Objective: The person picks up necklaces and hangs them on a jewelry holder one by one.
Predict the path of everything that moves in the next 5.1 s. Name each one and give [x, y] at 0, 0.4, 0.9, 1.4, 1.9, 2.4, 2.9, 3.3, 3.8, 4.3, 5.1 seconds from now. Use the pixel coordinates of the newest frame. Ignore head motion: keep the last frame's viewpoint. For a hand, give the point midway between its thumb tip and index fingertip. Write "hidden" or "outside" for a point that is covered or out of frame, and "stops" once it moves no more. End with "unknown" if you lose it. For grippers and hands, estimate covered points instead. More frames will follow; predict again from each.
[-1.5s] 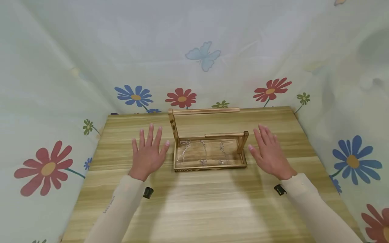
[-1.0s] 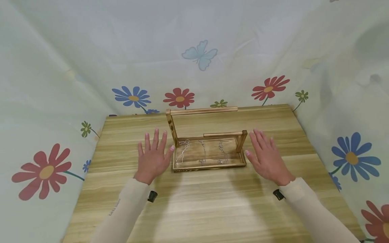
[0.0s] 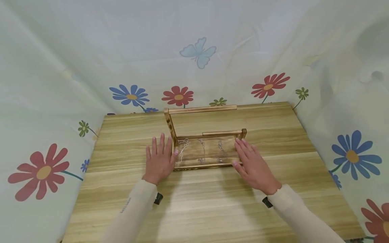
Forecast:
right hand: [229, 152] [222, 152] [217, 151] [214, 152] [214, 156] [215, 154] [220, 151] [218, 157] [215, 159] [216, 154] [212, 150]

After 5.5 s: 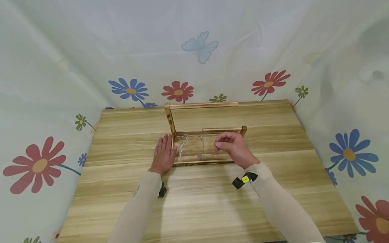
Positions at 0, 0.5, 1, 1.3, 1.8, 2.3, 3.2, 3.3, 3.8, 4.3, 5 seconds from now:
silver chain necklace with pendant: [216, 149] [209, 148] [201, 144] [200, 140] [199, 134] [196, 127] [197, 121] [197, 121] [203, 121] [213, 121] [226, 120]
right hand: [211, 142] [206, 135] [197, 129] [195, 126] [194, 118] [193, 112] [195, 103] [196, 103] [203, 102] [213, 102] [229, 99]

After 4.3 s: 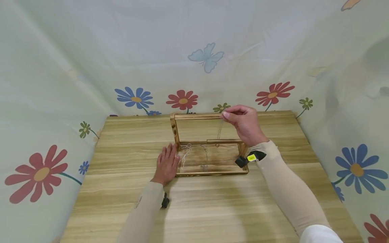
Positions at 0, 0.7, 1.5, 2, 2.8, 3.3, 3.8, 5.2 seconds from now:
silver chain necklace with pendant: [220, 131] [233, 130] [244, 128] [241, 127] [236, 127] [233, 126] [229, 127] [211, 127]
right hand: [220, 111] [236, 109] [247, 107] [244, 107] [238, 106] [234, 105] [228, 108] [207, 109]

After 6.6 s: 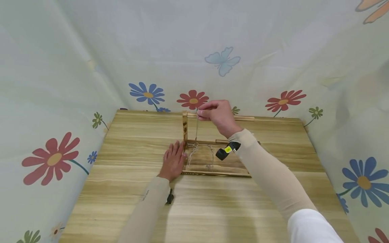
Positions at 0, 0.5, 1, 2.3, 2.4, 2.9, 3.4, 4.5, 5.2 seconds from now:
right hand: [194, 110] [190, 112] [192, 112] [210, 162] [210, 163] [203, 166] [204, 166] [202, 156] [204, 148]

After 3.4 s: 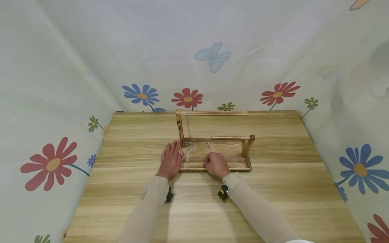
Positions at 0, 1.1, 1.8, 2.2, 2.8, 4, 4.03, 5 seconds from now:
thin silver chain necklace: [208, 151] [203, 153] [202, 153] [201, 154] [198, 151] [203, 135] [203, 135] [206, 129]
right hand: [201, 163] [198, 153] [198, 146] [199, 140] [198, 134] [199, 119] [199, 119] [204, 112]

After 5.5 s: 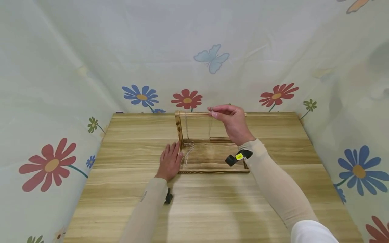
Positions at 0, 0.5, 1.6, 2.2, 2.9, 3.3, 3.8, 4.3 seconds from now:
thin silver chain necklace: [210, 126] [216, 124] [235, 122] [239, 125] [247, 125] stops
right hand: [207, 111] [214, 109] [233, 109] [239, 108] [247, 108] stops

